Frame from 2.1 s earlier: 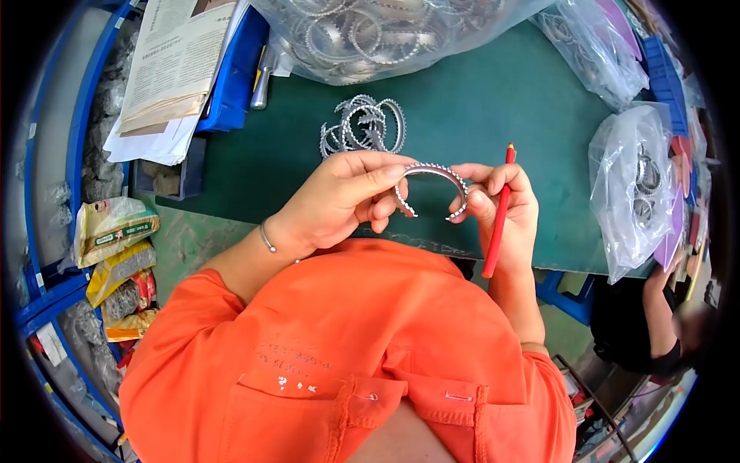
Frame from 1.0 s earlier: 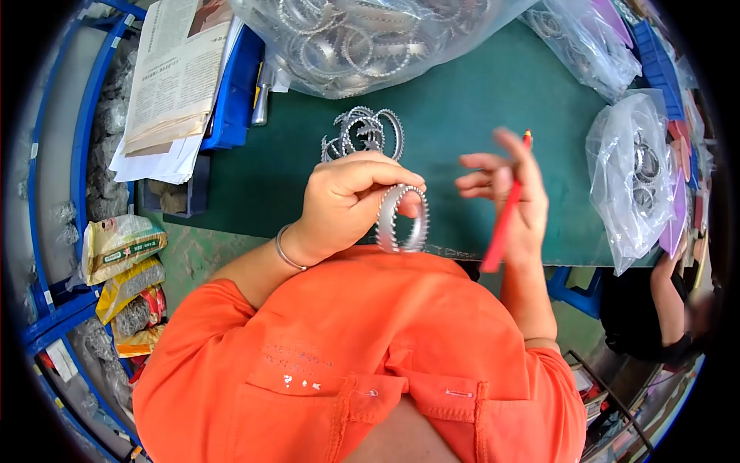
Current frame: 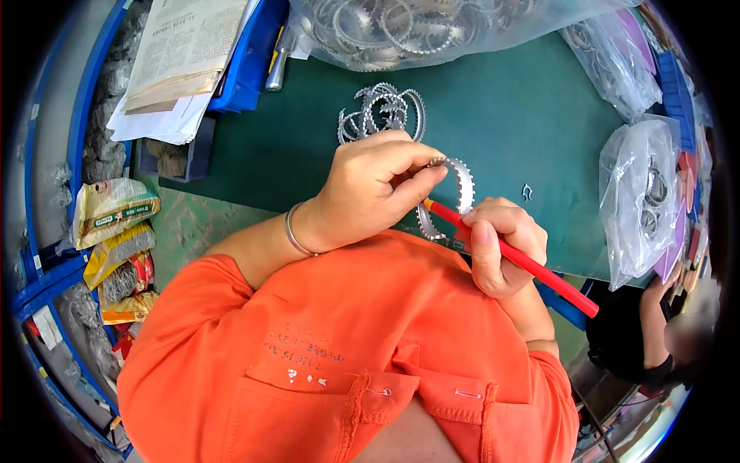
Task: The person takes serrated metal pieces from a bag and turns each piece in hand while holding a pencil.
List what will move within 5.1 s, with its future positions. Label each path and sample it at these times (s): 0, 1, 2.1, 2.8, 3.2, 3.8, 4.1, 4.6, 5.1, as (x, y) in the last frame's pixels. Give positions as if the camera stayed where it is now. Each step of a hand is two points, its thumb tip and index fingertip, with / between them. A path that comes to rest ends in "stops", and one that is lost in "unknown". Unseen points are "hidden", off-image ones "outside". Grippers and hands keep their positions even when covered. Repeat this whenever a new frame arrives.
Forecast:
red pencil: (513, 255) (532, 217) (524, 229) (516, 219) (539, 208) (536, 198) (529, 200) (539, 197) (678, 101)
serrated metal cuff: (445, 197) (463, 168) (469, 178) (471, 169) (470, 166) (458, 157) (459, 151) (469, 150) hidden
left hand: (426, 169)/(438, 157) (420, 146)/(446, 150) (429, 161)/(455, 166) (426, 150)/(449, 163) (419, 146)/(445, 162) (422, 147)/(438, 121) (426, 150)/(439, 130) (423, 154)/(447, 127) (395, 153)/(409, 132)
right hand: (468, 219)/(476, 223) (479, 206)/(516, 196) (497, 201)/(503, 197) (486, 188)/(495, 187) (533, 164)/(528, 145) (509, 153)/(502, 151) (496, 164)/(507, 155) (500, 164)/(520, 143) unknown

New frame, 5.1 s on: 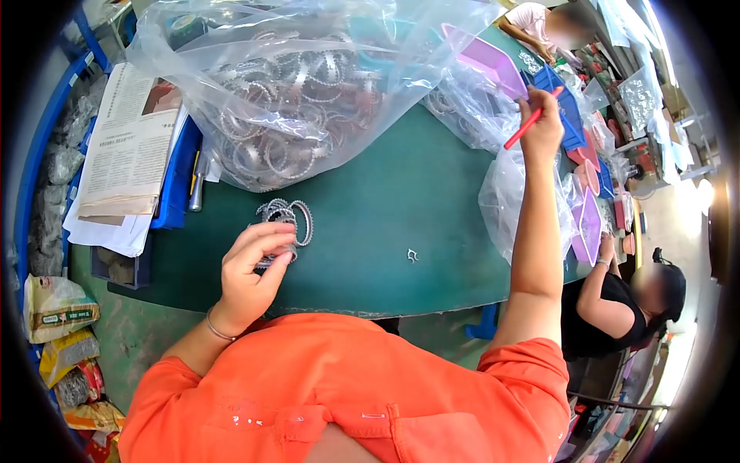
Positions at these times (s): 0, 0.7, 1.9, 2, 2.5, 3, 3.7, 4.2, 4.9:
red pencil: (533, 118) (362, 220) (403, 228) (390, 244) (391, 268) (424, 269) (400, 295) (385, 270) (397, 269)
serrated metal cuff: hidden (339, 225) (377, 225) (360, 237) (332, 239) (329, 246) (335, 258) (322, 238) (329, 239)
bunch of serrated metal cuffs: (283, 229) (317, 242) (315, 245) (309, 261) stops
left hand: (287, 254)/(292, 238) (313, 264)/(313, 233) (325, 250)/(316, 216) (342, 270)/(336, 213) (321, 248)/(323, 229) (326, 270)/(318, 224) (333, 289)/(328, 231) (288, 219)/(322, 220) (284, 218)/(333, 226)
right hand: (524, 98)/(532, 92) (350, 204)/(363, 204) (395, 216)/(405, 212) (378, 225)/(388, 222) (360, 261)/(386, 239) (407, 247)/(389, 237) (359, 256)/(362, 261) (343, 263)/(363, 246) (356, 253)/(380, 246)

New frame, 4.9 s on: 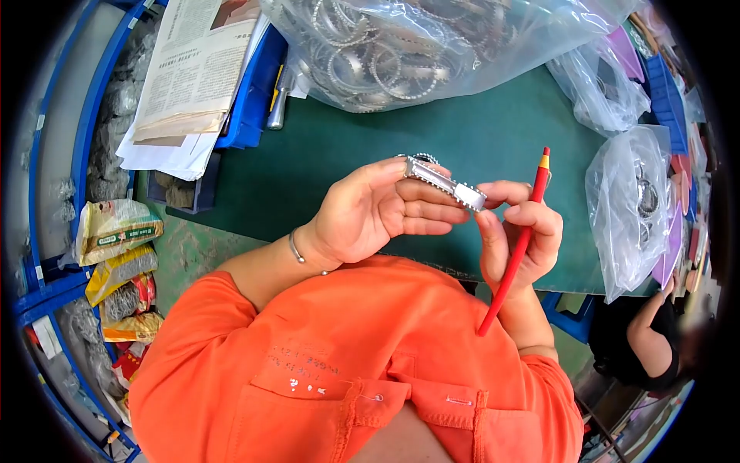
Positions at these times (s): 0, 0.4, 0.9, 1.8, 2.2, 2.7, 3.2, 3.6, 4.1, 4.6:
red pencil: (521, 243) (526, 231) (531, 210) (654, 129) (457, 208) (491, 209) (515, 213) (515, 222) (509, 228) (492, 237)
serrated metal cuff: hidden hidden hidden hidden hidden (457, 177) (442, 190) (444, 187) (448, 182) (435, 188)
bunch of serrated metal cuffs: (421, 161) (421, 161) (421, 161) (408, 192) (406, 191) (434, 185) (429, 192) stops
left hand: (392, 148)/(448, 168) (391, 151)/(459, 196) (404, 197)/(420, 143) (387, 195)/(394, 171) (396, 208)/(394, 172) (413, 208)/(417, 181) (423, 177)/(430, 157) (410, 160)/(426, 161) (419, 165)/(429, 157) (421, 161)/(436, 158)
right hand: (475, 209)/(509, 209) (469, 195)/(516, 191) (489, 179)/(508, 166) (651, 90)/(655, 88) (432, 193)/(443, 175) (489, 177)/(493, 171) (476, 169)/(481, 167) (476, 198)/(493, 178) (474, 201)/(481, 188) (454, 214)/(466, 199)

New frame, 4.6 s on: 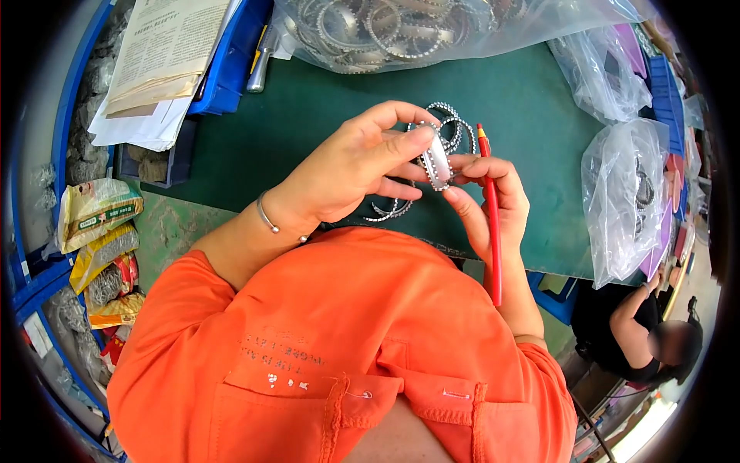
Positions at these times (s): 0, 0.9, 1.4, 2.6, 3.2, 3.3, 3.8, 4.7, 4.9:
red pencil: (493, 214) (510, 219) (510, 202) (530, 257) (509, 233) (511, 245) (514, 210) (528, 194) (531, 185)
serrated metal cuff: (432, 157) (434, 166) (427, 163) (440, 134) (453, 156) (439, 130) (443, 154) (453, 156) (460, 150)
left hand: (421, 126)/(435, 125) (428, 139)/(427, 144) (405, 118)/(429, 144) (386, 106)/(441, 124) (408, 133)/(448, 138) (392, 105)/(448, 132) (387, 109)/(445, 141) (425, 180)/(427, 128) (417, 172)/(444, 180)
right hand: (451, 187)/(466, 172) (457, 181)/(464, 186) (455, 175)/(461, 176) (479, 221)/(512, 215) (453, 181)/(472, 183) (459, 193)/(482, 193) (468, 177)/(510, 148) (504, 152)/(500, 135) (499, 147)/(486, 142)

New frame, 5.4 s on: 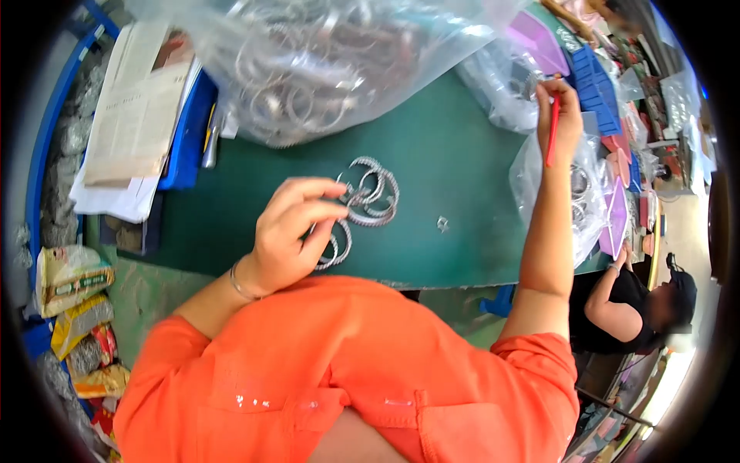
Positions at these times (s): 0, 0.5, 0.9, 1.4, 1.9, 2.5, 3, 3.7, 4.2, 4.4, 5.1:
red pencil: (553, 127) (415, 198) (407, 219) (402, 223) (407, 230) (416, 230) (420, 232) stops
serrated metal cuff: (379, 194) (372, 190) (359, 205) (339, 200) (324, 189) (344, 185) (336, 205) (341, 201) (340, 197) (345, 198) (356, 207)
left hand: (327, 212)/(337, 208) (328, 218)/(338, 201) (350, 231)/(347, 181) (333, 209)/(336, 171) (291, 173)/(328, 172) (306, 175)/(332, 183) (309, 190)/(352, 186) (310, 185)/(349, 183) (311, 183)/(356, 194) (312, 186)/(344, 194) (333, 196)/(337, 191)
right hand: (541, 86)/(547, 85) (393, 179)/(407, 166) (390, 186)/(390, 184) (370, 204)/(381, 189) (367, 208)/(385, 193) (376, 206)/(400, 187) (378, 207)/(405, 198) (380, 215)/(415, 196) (377, 215)/(413, 193) (386, 202)/(412, 182) (374, 219)/(396, 193)

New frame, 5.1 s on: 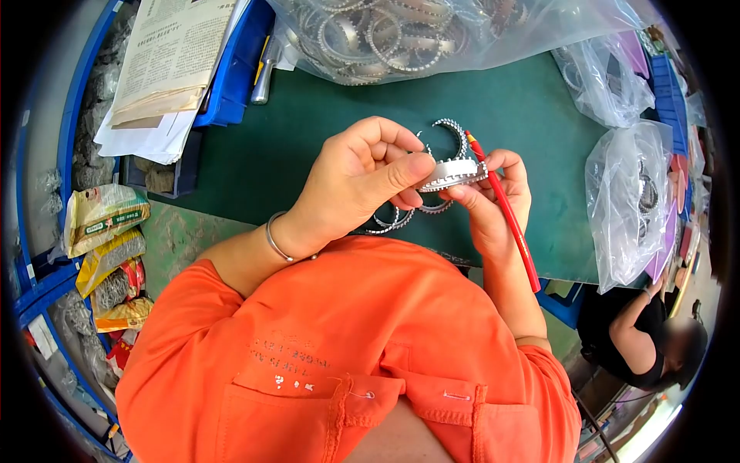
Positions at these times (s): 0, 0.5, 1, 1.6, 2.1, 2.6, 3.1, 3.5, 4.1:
red pencil: (509, 211) (530, 223) (528, 224) (492, 217) (515, 220) (516, 224) (518, 211) (527, 209) (527, 209)
serrated metal cuff: (452, 175) (451, 160) (445, 160) (409, 131) (426, 152) (427, 146) (437, 167) (441, 164) (440, 170)
left hand: (421, 154)/(421, 148) (400, 136)/(421, 129) (390, 120)/(427, 152) (373, 137)/(370, 109) (372, 145)/(395, 142) (374, 144)/(396, 136) (402, 178)/(408, 131) (403, 171)/(411, 131) (402, 177)/(404, 132)
right hand: (454, 187)/(483, 162) (481, 186)/(533, 173) (473, 191)/(531, 182) (466, 178)/(485, 175) (488, 175)/(503, 154) (491, 175)/(491, 157) (479, 166)/(481, 156) (495, 163)/(493, 154) (495, 164)/(494, 155)

